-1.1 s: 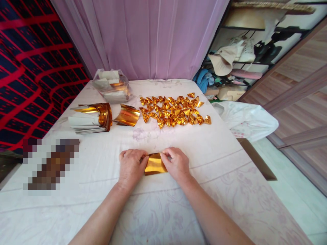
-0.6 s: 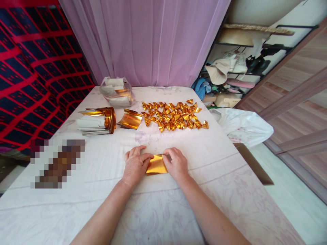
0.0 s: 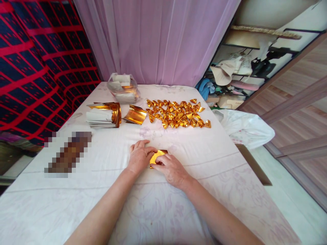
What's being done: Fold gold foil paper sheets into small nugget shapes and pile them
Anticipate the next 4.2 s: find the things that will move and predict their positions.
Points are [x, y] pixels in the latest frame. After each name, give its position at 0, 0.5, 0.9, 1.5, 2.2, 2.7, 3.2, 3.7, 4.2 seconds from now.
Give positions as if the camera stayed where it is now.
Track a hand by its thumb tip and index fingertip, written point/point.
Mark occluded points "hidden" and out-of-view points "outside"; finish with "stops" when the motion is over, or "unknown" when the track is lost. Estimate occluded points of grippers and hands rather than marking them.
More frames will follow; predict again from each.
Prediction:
right hand: [155, 168]/[150, 166] [157, 172]/[150, 169] [157, 174]/[151, 172] [162, 169]/[155, 166] [160, 172]/[155, 170] [166, 169]/[159, 167] [164, 173]/[157, 168] [170, 169]/[164, 165] [159, 165]/[159, 151]

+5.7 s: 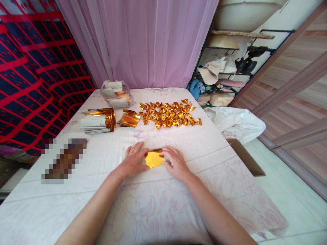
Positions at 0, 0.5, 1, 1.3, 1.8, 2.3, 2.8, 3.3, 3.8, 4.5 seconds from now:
left hand: [146, 167]/[150, 153] [151, 166]/[151, 164] [150, 161]/[150, 162] [149, 160]/[147, 161] [149, 158]/[146, 163] [149, 158]/[146, 163] [154, 165]/[156, 161] [159, 177]/[158, 165] [159, 177]/[158, 165] [160, 176]/[159, 162]
right hand: [165, 161]/[159, 155] [164, 162]/[161, 158] [164, 161]/[162, 161] [164, 158]/[163, 160] [164, 157]/[164, 160] stops

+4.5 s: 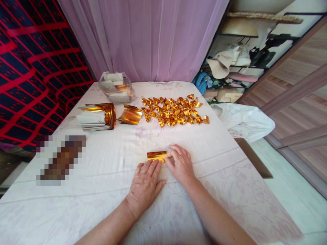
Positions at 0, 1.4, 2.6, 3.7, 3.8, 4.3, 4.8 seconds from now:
left hand: [163, 178]/[162, 163] [164, 177]/[162, 162] [152, 179]/[149, 174] [147, 165]/[147, 166] [147, 165]/[147, 166] [148, 167]/[150, 163] [160, 180]/[160, 169]
right hand: [167, 157]/[168, 158] [166, 173]/[163, 160] [166, 172]/[163, 161] [166, 162]/[166, 163] stops

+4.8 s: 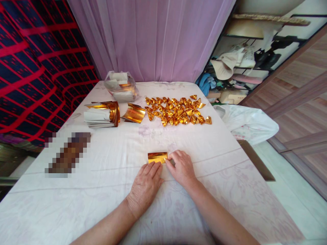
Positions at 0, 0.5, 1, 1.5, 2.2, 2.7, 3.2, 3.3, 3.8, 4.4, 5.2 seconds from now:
left hand: [162, 177]/[162, 167] [161, 177]/[163, 167] [161, 177]/[163, 165] [162, 176]/[164, 164] [162, 176]/[164, 164] [154, 176]/[155, 165] [154, 175]/[155, 164] [154, 175]/[155, 164] [150, 174]/[149, 165] [152, 164]/[153, 158] [152, 151]/[149, 150]
right hand: [168, 159]/[169, 161] [168, 160]/[169, 160] [169, 159]/[168, 157] [167, 160]/[168, 160] [168, 160]/[168, 159] [169, 160]/[168, 159] [162, 160]/[167, 160] [162, 160]/[168, 159] [167, 160]/[168, 159] [167, 161]/[166, 157] [168, 151]/[168, 145]

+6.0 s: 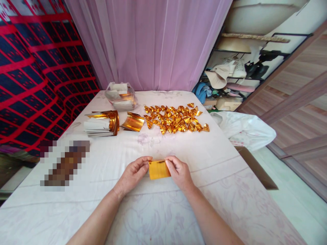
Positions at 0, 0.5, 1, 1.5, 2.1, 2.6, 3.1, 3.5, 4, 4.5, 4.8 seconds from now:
gold foil paper sheet: [159, 169] [160, 169] [158, 169] [157, 165] [157, 162] [157, 161] [156, 161] [155, 164] [155, 164] [155, 167] [153, 168]
left hand: [150, 166]/[153, 159] [151, 167]/[153, 161] [150, 165]/[151, 161] [145, 164]/[151, 163] [144, 163]/[148, 158] [147, 165]/[151, 160] [146, 163]/[147, 163] [148, 162]/[144, 159] [148, 162]/[145, 157] [150, 162]/[149, 162] [149, 161]/[147, 158]
right hand: [167, 161]/[164, 162] [168, 160]/[164, 161] [167, 161]/[162, 160] [168, 164]/[164, 157] [169, 163]/[166, 161] [169, 163]/[167, 163] [168, 164]/[165, 163] [166, 163]/[166, 155] [165, 165]/[164, 160] [165, 164]/[168, 166] [162, 167]/[162, 160]

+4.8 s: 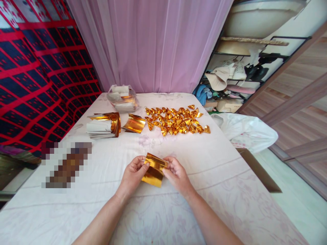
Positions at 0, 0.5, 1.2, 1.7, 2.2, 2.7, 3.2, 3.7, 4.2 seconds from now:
gold foil paper sheet: [154, 169] [160, 169] [160, 169] [161, 163] stops
left hand: [151, 163]/[148, 160] [147, 166]/[147, 156] [161, 184]/[160, 170] [156, 170]/[158, 167] [161, 177]/[165, 173] [164, 182]/[165, 171] stops
right hand: [163, 169]/[163, 162] [170, 165]/[169, 157] [166, 177]/[165, 173] [169, 167]/[169, 171] [168, 166]/[169, 167] stops

